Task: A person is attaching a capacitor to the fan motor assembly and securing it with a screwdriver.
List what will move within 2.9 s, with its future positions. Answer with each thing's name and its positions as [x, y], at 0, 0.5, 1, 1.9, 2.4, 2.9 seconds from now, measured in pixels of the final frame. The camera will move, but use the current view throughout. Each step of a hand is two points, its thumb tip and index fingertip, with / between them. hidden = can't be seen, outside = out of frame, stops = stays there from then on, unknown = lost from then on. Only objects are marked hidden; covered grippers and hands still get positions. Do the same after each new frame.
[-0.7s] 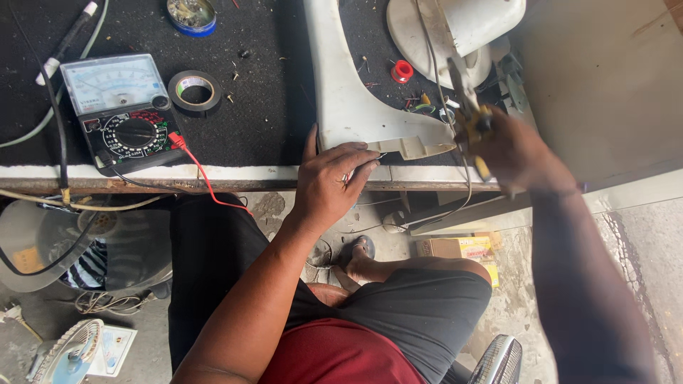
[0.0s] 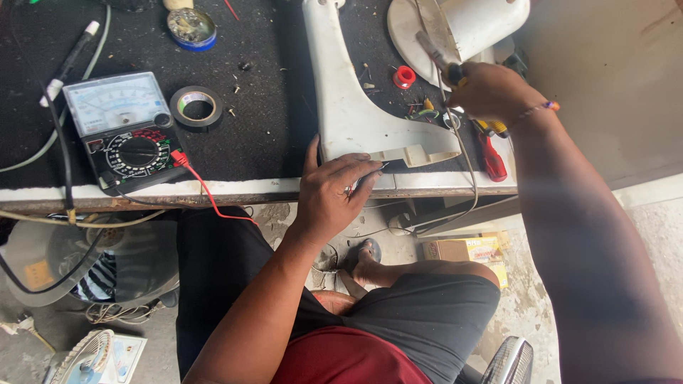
yellow-handled pliers: [461, 83] [524, 141] [507, 135] [515, 153] stops
small capacitor with wires: [350, 188] [356, 187] [360, 191] [360, 211] [350, 216] [345, 222]
left hand: [375, 172]/[380, 167] [379, 173]/[381, 169] [376, 183]/[380, 182] [371, 175]/[373, 171] [357, 170]/[360, 164] [322, 225]/[314, 215]
right hand: [447, 104]/[460, 91] [514, 150]/[518, 153] [498, 145]/[512, 149] [366, 197]/[367, 177] [373, 203]/[375, 184] [397, 210]/[394, 190]

